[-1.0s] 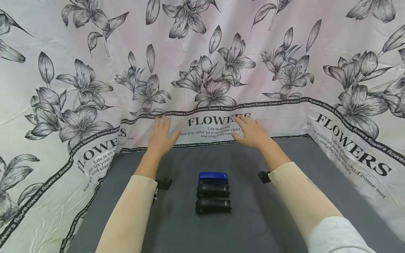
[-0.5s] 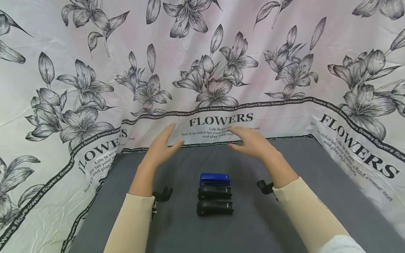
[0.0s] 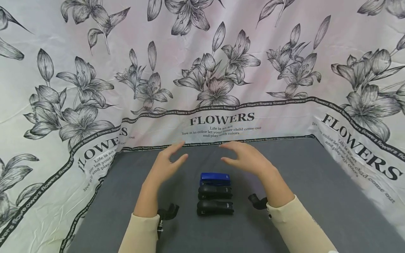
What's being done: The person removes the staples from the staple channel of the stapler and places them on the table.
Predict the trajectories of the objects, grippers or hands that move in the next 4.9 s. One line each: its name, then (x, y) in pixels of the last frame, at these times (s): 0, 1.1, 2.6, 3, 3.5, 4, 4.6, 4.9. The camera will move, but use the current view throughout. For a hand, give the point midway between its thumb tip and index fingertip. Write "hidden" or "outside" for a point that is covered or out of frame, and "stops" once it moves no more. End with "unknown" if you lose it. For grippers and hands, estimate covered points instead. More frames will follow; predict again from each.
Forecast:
blue stapler: (215, 179) (202, 181) (216, 180) (219, 181) (219, 181) (222, 181) stops
left hand: (190, 148) (199, 170) (206, 181) stops
right hand: (224, 153) (204, 178) (218, 166) (227, 163) (234, 162) (244, 162) (257, 172) (258, 172)

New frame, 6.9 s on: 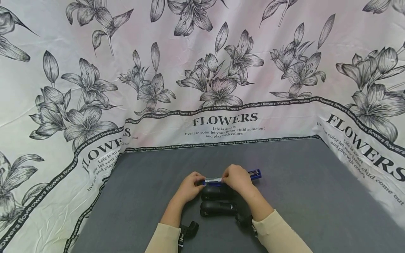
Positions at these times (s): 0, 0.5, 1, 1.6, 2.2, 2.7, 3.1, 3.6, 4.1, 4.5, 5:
blue stapler: (217, 182) (216, 183) (224, 182) (228, 181) stops
silver strip of staples: (217, 179) (216, 179) (221, 174) (242, 161) (265, 159) (279, 166) (279, 173) (272, 179) stops
right hand: (225, 180) (222, 177) (226, 172) (247, 160) (270, 157) (284, 166) (283, 173) (278, 177) (278, 167) (270, 155) (246, 154)

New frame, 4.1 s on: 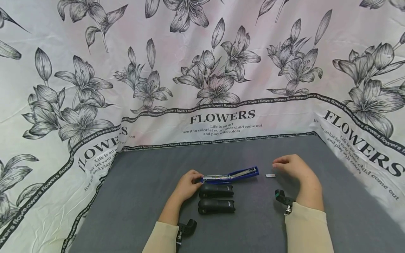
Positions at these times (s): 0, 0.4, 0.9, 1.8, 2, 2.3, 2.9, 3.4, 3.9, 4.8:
blue stapler: (226, 179) (226, 178) (226, 178) (208, 180) (208, 180) (208, 180) (207, 180) (219, 179) (225, 178) (225, 178)
silver strip of staples: hidden hidden hidden (207, 177) (207, 177) (207, 177) (206, 176) (212, 171) (227, 162) (255, 153)
right hand: (275, 164) (268, 152) (244, 152) (215, 178) (215, 178) (214, 177) (211, 173) (218, 168) (233, 160) (262, 152)

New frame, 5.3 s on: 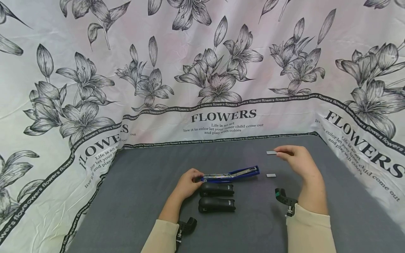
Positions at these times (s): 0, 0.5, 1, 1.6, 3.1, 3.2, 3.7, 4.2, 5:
blue stapler: (227, 177) (228, 177) (229, 177) (230, 177) (208, 178) stops
black stapler: (216, 189) (216, 189) (216, 189) (216, 189) (216, 189) (215, 189) (202, 189) (198, 190) (212, 191)
silver strip of staples: (271, 153) (284, 163) (289, 172) stops
left hand: (207, 178) (207, 178) (207, 178) (207, 178) (207, 191) stops
right hand: (278, 150) (290, 162) (296, 170) (295, 171) (234, 163) (228, 167) (207, 188) (205, 189) (218, 178)

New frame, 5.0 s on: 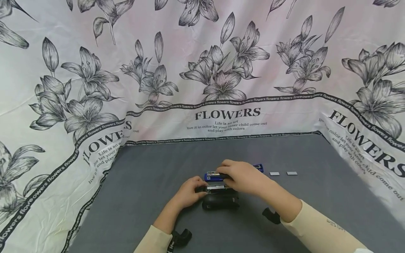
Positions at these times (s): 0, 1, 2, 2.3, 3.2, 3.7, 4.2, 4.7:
black stapler: (219, 189) (230, 187) (225, 189) (220, 190) (216, 190) (215, 190) (218, 190) (226, 189)
silver strip of staples: hidden hidden hidden hidden (219, 186) (217, 186) (223, 184) (232, 181)
right hand: (223, 176) (263, 182) (239, 184) (231, 188) (225, 186) (223, 184) (227, 182) (237, 181)

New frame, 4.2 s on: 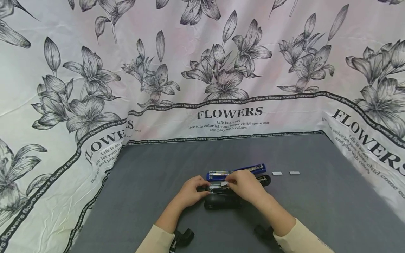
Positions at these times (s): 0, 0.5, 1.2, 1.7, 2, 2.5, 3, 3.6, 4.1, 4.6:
black stapler: (220, 190) (228, 189) (233, 188) stops
silver strip of staples: (225, 183) (234, 181) (260, 177) (276, 177) (281, 179) (280, 186) stops
right hand: (229, 182) (239, 180) (267, 177) (281, 176) (286, 179) (285, 185) (284, 187) (279, 173) (261, 170) (239, 172)

